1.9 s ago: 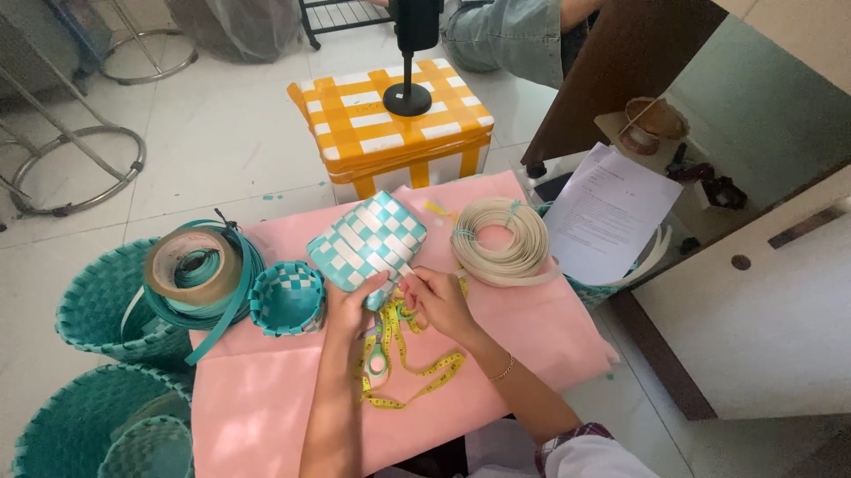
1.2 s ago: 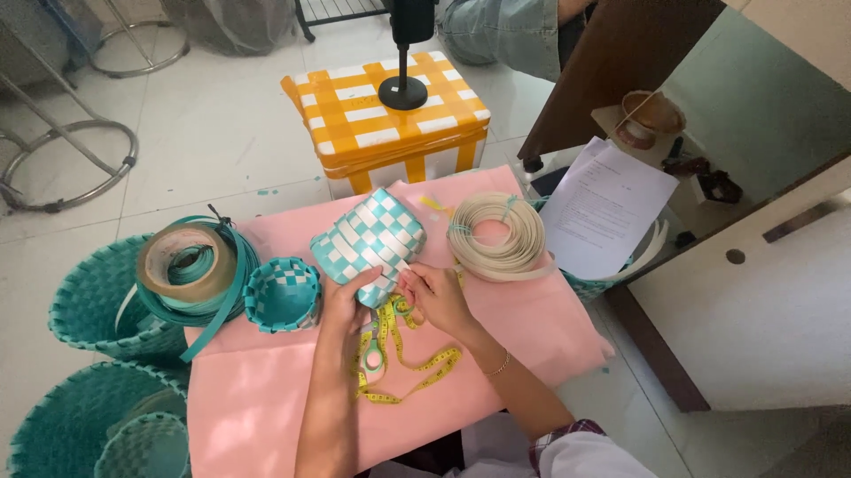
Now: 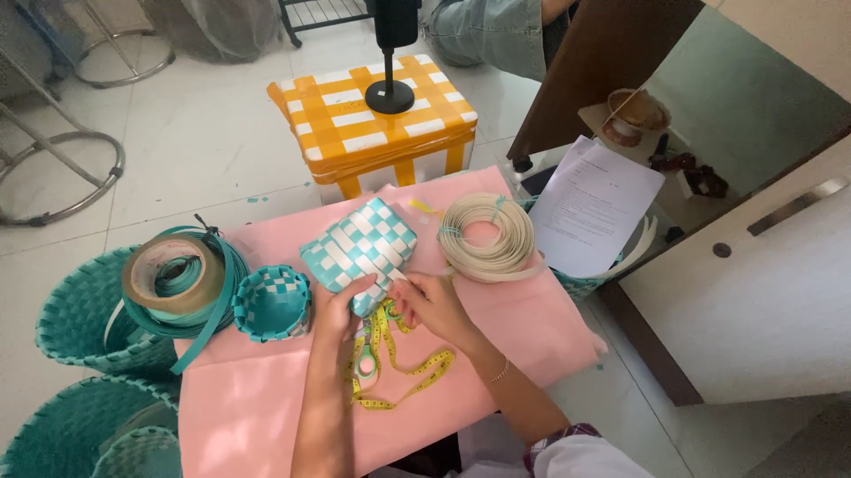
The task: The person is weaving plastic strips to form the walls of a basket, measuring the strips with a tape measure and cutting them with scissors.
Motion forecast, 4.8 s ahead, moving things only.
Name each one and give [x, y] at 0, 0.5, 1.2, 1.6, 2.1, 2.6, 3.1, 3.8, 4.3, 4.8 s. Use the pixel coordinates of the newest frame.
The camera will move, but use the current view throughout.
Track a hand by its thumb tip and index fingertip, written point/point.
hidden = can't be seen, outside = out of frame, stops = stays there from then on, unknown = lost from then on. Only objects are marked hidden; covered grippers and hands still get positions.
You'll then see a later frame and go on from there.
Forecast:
teal and white checkered woven basket: [359, 252] [364, 252] [356, 257] [367, 254] [373, 257] [377, 256] [373, 258] [364, 242] stops
white plastic weaving strip: [396, 276] [394, 276] [424, 321] [417, 299] [407, 297] [428, 300] [426, 287] [410, 266] stops
left hand: [376, 281]/[357, 256] [380, 283]/[355, 256] [386, 292]/[366, 262] [388, 293]/[380, 266] [392, 292]/[390, 267] [394, 293]/[390, 263] [350, 271]/[351, 254] [397, 287]/[381, 255] [397, 290]/[384, 259] [393, 295]/[378, 262]
right hand: [399, 284]/[398, 305] [402, 279]/[397, 299] [376, 275]/[386, 276] [401, 239]/[402, 244] [430, 268]/[425, 271] [450, 344]/[464, 322] [441, 291]/[438, 326] [419, 276]/[405, 276] [412, 274]/[402, 281] [414, 278]/[410, 289]

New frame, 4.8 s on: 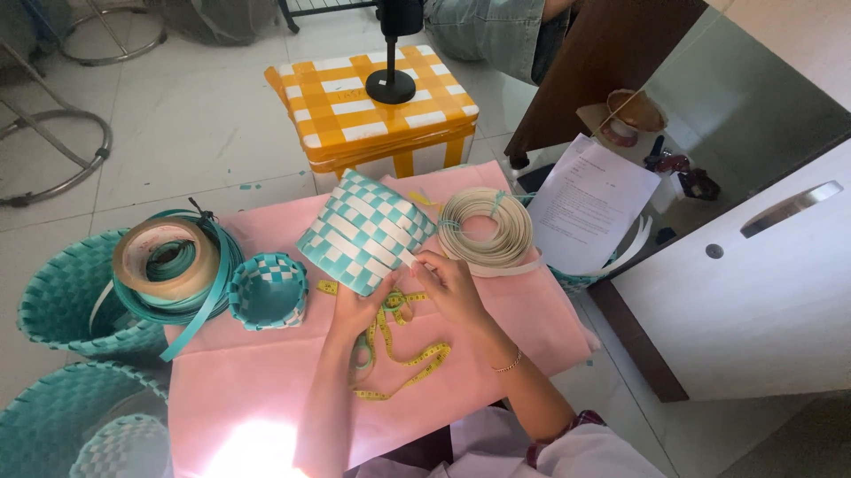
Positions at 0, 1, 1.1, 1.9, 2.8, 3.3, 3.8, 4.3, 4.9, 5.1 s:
teal and white checkered woven basket: [364, 231] [372, 243] [370, 243] [365, 235] [364, 238] [356, 245] stops
white plastic weaving strip: [408, 259] [424, 274] [422, 281] [409, 252] [412, 259] [411, 265] stops
left hand: [393, 284]/[379, 249] [386, 268]/[365, 243] [376, 265]/[356, 241] [406, 276]/[381, 251] [408, 281]/[389, 254] [411, 288]/[393, 266] [409, 287]/[391, 264] [410, 283]/[391, 262] [408, 285]/[400, 270] [403, 291]/[399, 270]
right hand: [417, 266]/[412, 277] [441, 262]/[427, 267] [441, 267]/[431, 273] [412, 257]/[406, 265] [418, 263]/[414, 277] [421, 270]/[419, 284] [418, 268]/[416, 285] [414, 265]/[406, 278] [411, 266]/[410, 289] [410, 264]/[412, 282]

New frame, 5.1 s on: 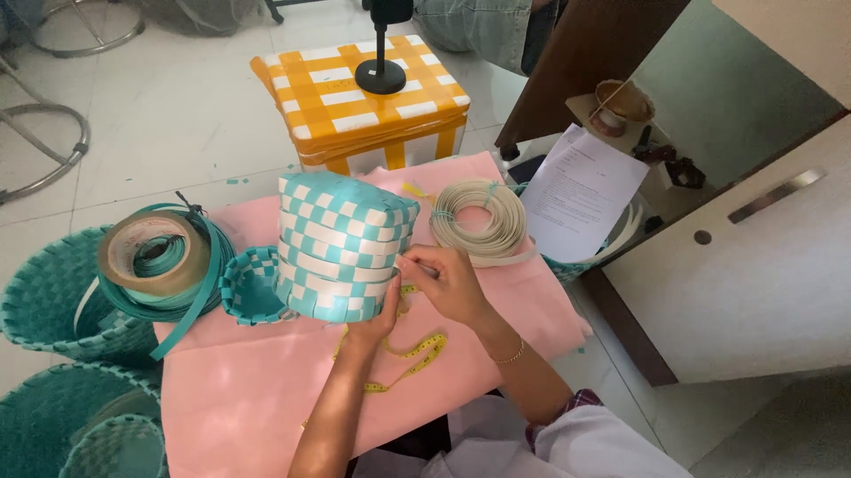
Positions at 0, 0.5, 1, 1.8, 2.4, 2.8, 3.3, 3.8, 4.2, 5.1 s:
teal and white checkered woven basket: [344, 246] [345, 242] [347, 235] [361, 231] [358, 234] [372, 245] [387, 247] [410, 250] [383, 239] [377, 241]
white plastic weaving strip: [399, 262] [397, 260] [398, 258] [409, 261] [410, 267] [436, 312] [448, 302] [460, 231] [444, 252] [431, 286]
left hand: [395, 288]/[389, 267] [399, 283]/[386, 264] [397, 281]/[376, 258] [407, 283]/[393, 255] [393, 280]/[380, 248] [398, 289]/[395, 261] [413, 287]/[413, 292] [429, 295]/[421, 299] [413, 286]/[413, 292] [387, 266]/[381, 247]
right hand: [401, 261]/[403, 279] [405, 259]/[404, 279] [402, 258]/[398, 279] [413, 263]/[406, 282] [408, 251]/[409, 234] [408, 259]/[407, 255] [426, 235]/[428, 234] [470, 174]/[466, 172] [472, 239]/[457, 241] [444, 278]/[425, 283]

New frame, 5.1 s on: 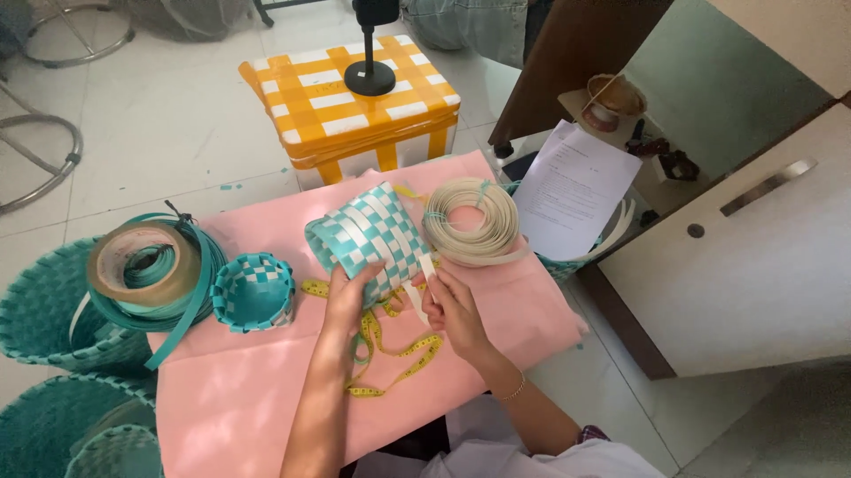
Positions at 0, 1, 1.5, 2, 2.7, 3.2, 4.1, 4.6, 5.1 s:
teal and white checkered woven basket: [368, 242] [351, 223] [351, 222] [351, 221] [350, 223] [347, 225] [327, 229] [317, 231] [315, 233]
white plastic weaving strip: [422, 285] [404, 257] [399, 259] [398, 260] [400, 264] [389, 259] [388, 267] [378, 265] [374, 263]
green-handled scissors: [360, 349] [360, 349] [360, 349] [360, 349] [360, 349] [360, 349] [355, 320] [352, 326] [345, 323]
yellow tape measure: [394, 348] [394, 348] [394, 348] [394, 348] [394, 348] [394, 348] [365, 363] stops
left hand: [379, 266]/[373, 248] [374, 267]/[348, 252] [377, 271]/[353, 245] [374, 270]/[351, 247] [375, 275]/[356, 256] [370, 271]/[354, 251] [350, 239]/[315, 245] [332, 235]/[303, 245] [324, 242]/[298, 246]
right hand: [434, 277]/[415, 282] [411, 266]/[398, 272] [406, 266]/[395, 278] [404, 267]/[398, 280] [409, 266]/[411, 283] [397, 261]/[391, 276] [381, 342]/[376, 331] [369, 317]/[372, 285] [362, 327]/[359, 300]

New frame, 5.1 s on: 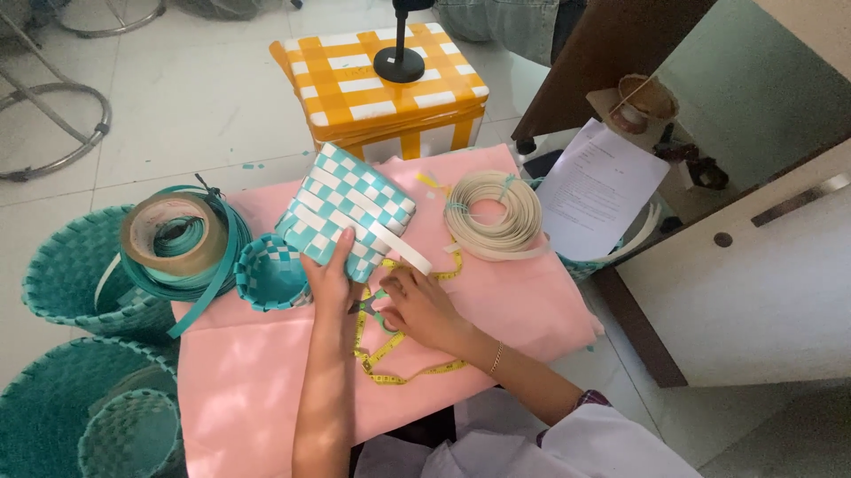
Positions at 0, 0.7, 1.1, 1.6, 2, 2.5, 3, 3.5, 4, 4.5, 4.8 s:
teal and white checkered woven basket: [344, 214] [356, 210] [348, 211] [359, 215] [370, 222] [366, 223] [375, 244] [394, 247] [399, 259] stops
white plastic weaving strip: [402, 248] [360, 296] [360, 294] [386, 292] [408, 282] [414, 279] [414, 269] [426, 262] [432, 265] [440, 266] [428, 259]
green-handled scissors: [370, 305] [382, 303] [487, 276] [465, 287] [440, 277] [433, 264] [443, 240] [460, 232] [468, 234] [472, 230] [492, 246]
yellow tape measure: [392, 341] [401, 337] [419, 341] stops
left hand: [354, 224]/[327, 225] [314, 245]/[316, 237] [308, 238]/[315, 225] [335, 243]/[322, 225] [357, 245]/[337, 229] [371, 243]/[343, 230] [360, 230]/[348, 234] [382, 221]/[381, 216] [415, 239]/[421, 235] [426, 237]/[427, 239] [415, 225]/[415, 227]
right hand: [383, 311]/[382, 284] [405, 316]/[403, 290] [498, 291]/[492, 264] [447, 300]/[453, 274] [414, 239]/[415, 234] [411, 232]/[422, 244] [417, 234]/[432, 230] [428, 229]/[443, 226] [436, 225]/[455, 229] [439, 225]/[458, 226] [467, 264]/[483, 239]

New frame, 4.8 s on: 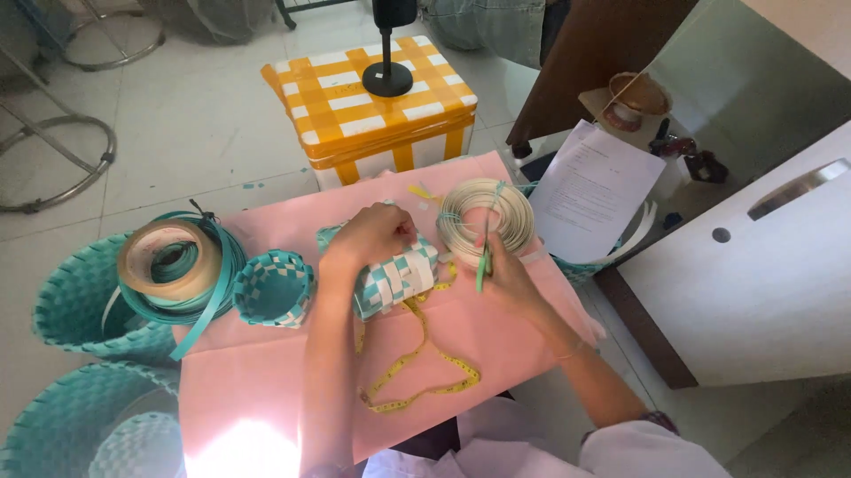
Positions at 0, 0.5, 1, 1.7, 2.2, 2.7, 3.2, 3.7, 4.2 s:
green-handled scissors: [484, 255] [459, 264] [444, 262] [450, 260] [459, 261] [490, 268] [487, 272] stops
left hand: [405, 238]/[406, 240] [408, 235]/[407, 239] [404, 232]/[404, 236] [407, 232]/[406, 235] [397, 211]/[401, 215] [261, 247]/[246, 208] [384, 269]/[401, 260] [388, 265]/[394, 261] [321, 204]/[324, 205]
right hand: [460, 273]/[475, 247] [477, 293]/[465, 259] [456, 288]/[443, 253] [465, 284]/[450, 251] [466, 286]/[456, 250] [485, 291]/[492, 262] [482, 293]/[489, 264] [481, 297]/[487, 267] [486, 290]/[488, 259]

